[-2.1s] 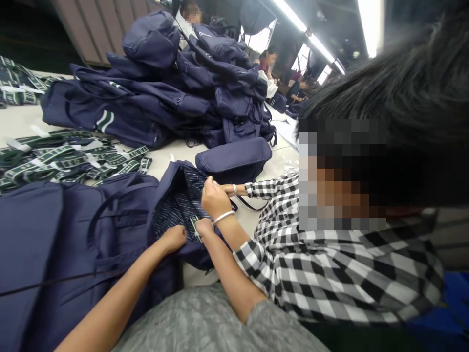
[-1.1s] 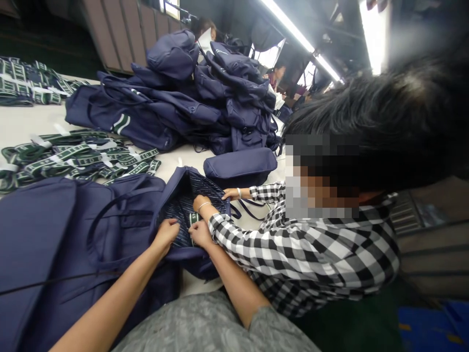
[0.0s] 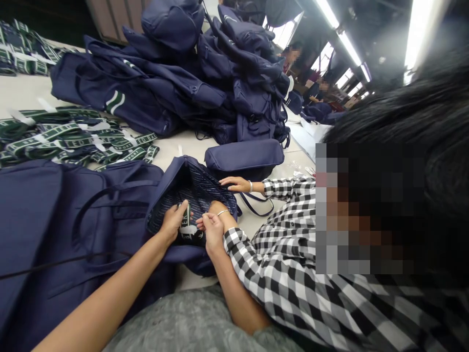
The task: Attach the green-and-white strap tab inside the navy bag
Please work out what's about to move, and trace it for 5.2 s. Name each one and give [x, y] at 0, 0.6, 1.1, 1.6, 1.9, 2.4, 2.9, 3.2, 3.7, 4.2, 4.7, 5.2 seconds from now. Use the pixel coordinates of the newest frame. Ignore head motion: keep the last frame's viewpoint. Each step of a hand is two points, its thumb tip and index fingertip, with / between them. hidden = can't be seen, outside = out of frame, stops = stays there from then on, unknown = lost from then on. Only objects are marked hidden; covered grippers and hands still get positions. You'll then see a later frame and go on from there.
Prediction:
green-and-white lettered strap: [188, 221] [196, 222] [189, 226] [204, 231] [201, 225] [200, 221] [204, 223] stops
left hand: [189, 201]/[188, 209] [197, 202]/[196, 204] [195, 205]/[192, 211] [215, 213]/[215, 213] [211, 206]/[211, 206] [212, 200]/[210, 199] [214, 201]/[213, 199] [210, 202]/[208, 202] [209, 203]/[208, 206] [210, 204]/[208, 207] [219, 207]/[215, 206] [209, 201]/[209, 209]
right hand: [204, 215]/[203, 217] [206, 212]/[207, 213] [201, 213]/[202, 215] [228, 202]/[228, 203] [221, 204]/[221, 206] [238, 193]/[240, 192] [242, 196]/[241, 198] [246, 198]/[244, 201] [242, 198]/[240, 200] [239, 197]/[238, 198] [237, 199]/[236, 200] [259, 186]/[261, 183]

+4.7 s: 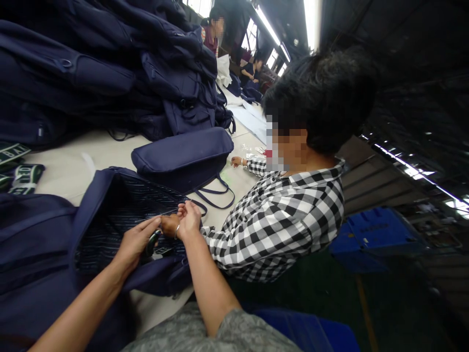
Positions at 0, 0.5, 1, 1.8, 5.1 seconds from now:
green-and-white lettered strap: [153, 244] [151, 243] [151, 244] [149, 246] [150, 264]
left hand: [164, 220]/[162, 219] [150, 217]/[155, 225] [152, 222]/[155, 228] [150, 222]/[152, 228] [163, 219]/[158, 223]
right hand: [188, 202]/[187, 203] [210, 181]/[211, 176] [202, 191]/[203, 186] [205, 193]/[204, 193] [171, 213]/[173, 213]

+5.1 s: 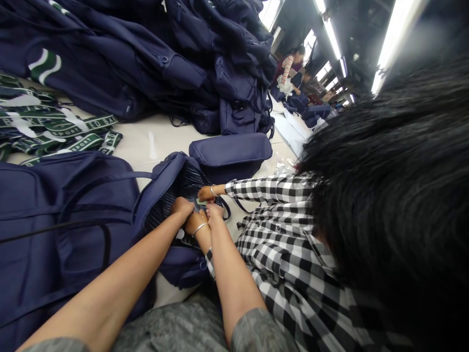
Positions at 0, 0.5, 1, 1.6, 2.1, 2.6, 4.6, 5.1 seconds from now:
green-and-white lettered strap: [187, 240] [187, 240] [187, 240] [187, 240] [187, 240] [187, 240] [180, 233] [185, 219]
left hand: [195, 203]/[190, 205] [190, 203]/[186, 206] [194, 201]/[188, 204] [188, 204]/[183, 208] [189, 201]/[183, 211] [184, 206]/[183, 217] [184, 209]/[183, 210] [190, 208]/[191, 202]
right hand: [203, 200]/[203, 201] [195, 193]/[197, 195] [194, 196]/[197, 199] [198, 195]/[198, 197] [202, 212]/[202, 210] [213, 203]/[211, 201] [187, 235]/[187, 231] [190, 223]/[185, 230]

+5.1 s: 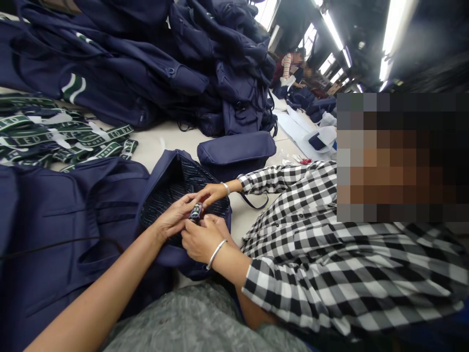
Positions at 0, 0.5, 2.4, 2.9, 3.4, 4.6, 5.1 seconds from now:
green-and-white lettered strap: [196, 212] [197, 224] [193, 216] [186, 220] [185, 227] [187, 220] [188, 221]
left hand: [201, 202]/[201, 197] [192, 204]/[191, 202] [186, 204]/[180, 191] [179, 206]/[177, 204] [179, 202]/[179, 199] [190, 205]/[189, 201] [190, 206]/[189, 200]

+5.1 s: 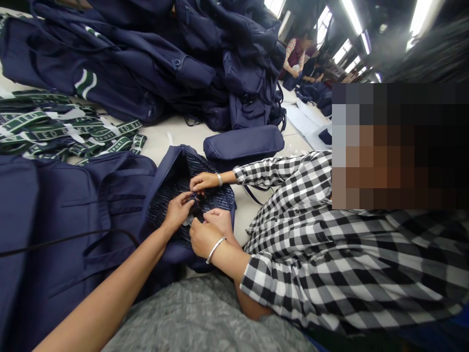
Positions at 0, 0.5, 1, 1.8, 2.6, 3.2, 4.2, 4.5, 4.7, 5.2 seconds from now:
green-and-white lettered strap: [193, 215] [199, 231] stops
left hand: [196, 201]/[195, 194] [200, 208]/[197, 196] [204, 204]/[202, 206] [215, 215]/[213, 217] [210, 207]/[206, 213] [212, 205]/[208, 211] stops

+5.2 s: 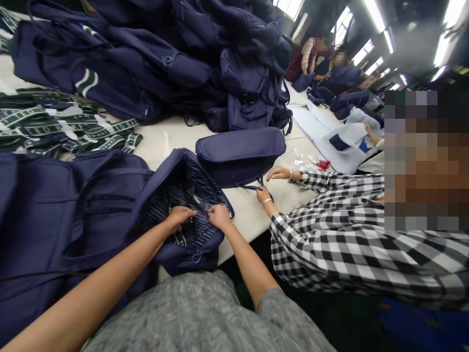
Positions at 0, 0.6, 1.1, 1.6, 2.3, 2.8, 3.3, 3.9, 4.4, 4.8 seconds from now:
left hand: [197, 211]/[194, 215] [196, 216]/[193, 221] [199, 215]/[197, 220] [196, 215]/[194, 220] [189, 214]/[189, 216] [187, 205]/[190, 201] [196, 218]/[199, 214] [196, 224]/[193, 224] [191, 211]/[189, 214] [200, 210]/[197, 214]
right hand: [211, 215]/[207, 214] [207, 209]/[207, 213] [212, 212]/[211, 210] [196, 216]/[194, 220] [196, 219]/[194, 222] [184, 221]/[184, 225] [196, 212]/[191, 217] [195, 215]/[191, 214] [208, 208]/[205, 203] [211, 210]/[209, 213]

